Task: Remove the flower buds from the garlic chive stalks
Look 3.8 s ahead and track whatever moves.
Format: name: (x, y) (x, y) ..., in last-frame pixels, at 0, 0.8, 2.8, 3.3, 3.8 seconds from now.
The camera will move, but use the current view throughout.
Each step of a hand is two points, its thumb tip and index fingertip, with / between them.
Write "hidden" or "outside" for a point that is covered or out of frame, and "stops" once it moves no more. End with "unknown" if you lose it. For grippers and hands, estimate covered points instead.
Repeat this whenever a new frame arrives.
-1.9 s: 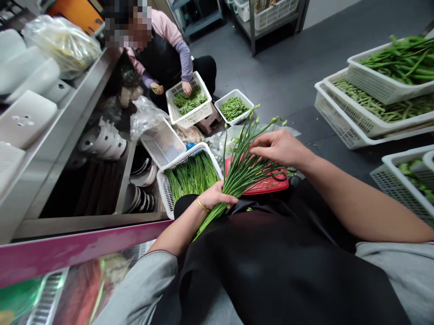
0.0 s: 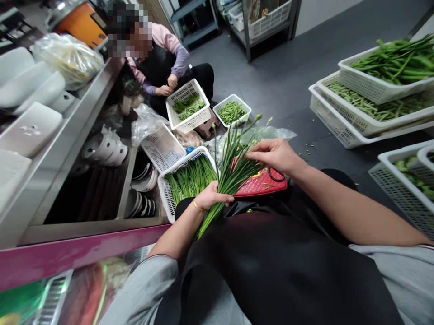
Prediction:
bunch of garlic chive stalks: (229, 181) (227, 168) (206, 168) (211, 170) (210, 165)
left hand: (237, 201)/(231, 199) (243, 194)/(239, 187) (216, 186)/(214, 185) (222, 190)/(218, 187) (224, 183)/(217, 184)
right hand: (245, 156)/(245, 158) (209, 175)/(211, 166) outside/(402, 73) (240, 128)/(238, 129) (305, 50)/(296, 79)

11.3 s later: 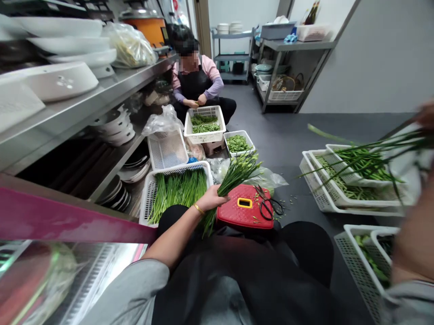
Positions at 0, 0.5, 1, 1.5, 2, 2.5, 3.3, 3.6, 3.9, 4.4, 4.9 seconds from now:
bunch of garlic chive stalks: (229, 183) (226, 188) (222, 188) (220, 191) (215, 188) (220, 191) (212, 190) (208, 183) (208, 177) (221, 187) (224, 185)
left hand: (232, 200)/(224, 197) (230, 204)/(223, 202) (226, 209)/(219, 208) (221, 211)/(224, 210) (225, 197)/(230, 190) (230, 205)/(235, 202) (219, 202)/(228, 195) (219, 189)/(219, 185) (220, 183)/(220, 180) (228, 200)/(240, 194) (234, 198)/(238, 193)

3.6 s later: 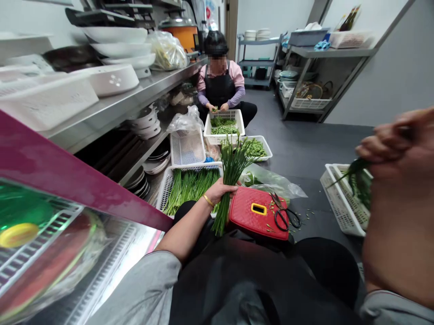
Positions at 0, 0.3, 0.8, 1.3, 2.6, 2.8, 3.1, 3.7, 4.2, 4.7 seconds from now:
bunch of garlic chive stalks: (229, 181) (231, 176) (246, 186) (249, 184) (261, 191) (260, 192) (256, 188) (263, 190) (257, 189) (240, 170)
left hand: (240, 189)/(239, 185) (243, 183)/(241, 180) (251, 199)/(261, 196) (257, 198)/(260, 195) (271, 208)/(265, 205) (265, 216)/(264, 210) (267, 206)/(257, 206) (267, 209)/(266, 205) (260, 207)/(255, 204) (250, 172)/(246, 171)

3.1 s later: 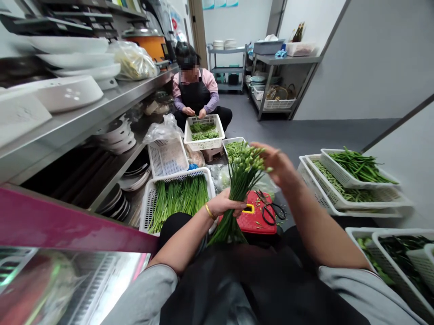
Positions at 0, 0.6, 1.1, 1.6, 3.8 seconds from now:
bunch of garlic chive stalks: (237, 190) (243, 192) (238, 191) (221, 175) (216, 174)
left hand: (248, 208)/(241, 208) (249, 210)/(249, 206) (243, 209)/(239, 207) (230, 176)/(227, 175) (225, 175)/(225, 174)
right hand: (265, 154)/(251, 153) (259, 160)/(258, 158) (338, 85)/(336, 107) unknown

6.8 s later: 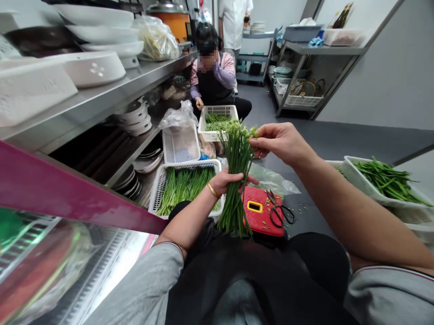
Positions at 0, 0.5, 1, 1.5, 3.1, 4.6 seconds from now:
bunch of garlic chive stalks: (236, 177) (231, 161) (241, 142) (269, 178) (280, 208) (253, 189)
black scissors: (278, 210) (278, 210) (276, 207) (298, 224) hidden (271, 208)
left hand: (243, 176)/(248, 176) (242, 172)/(240, 172) (249, 160)/(240, 159) (282, 186)/(278, 187) (290, 225)/(278, 218) (271, 194)/(267, 192)
right hand: (243, 143)/(253, 145) (295, 155)/(292, 151) (278, 211)/(279, 211) (295, 232)/(293, 232) unknown

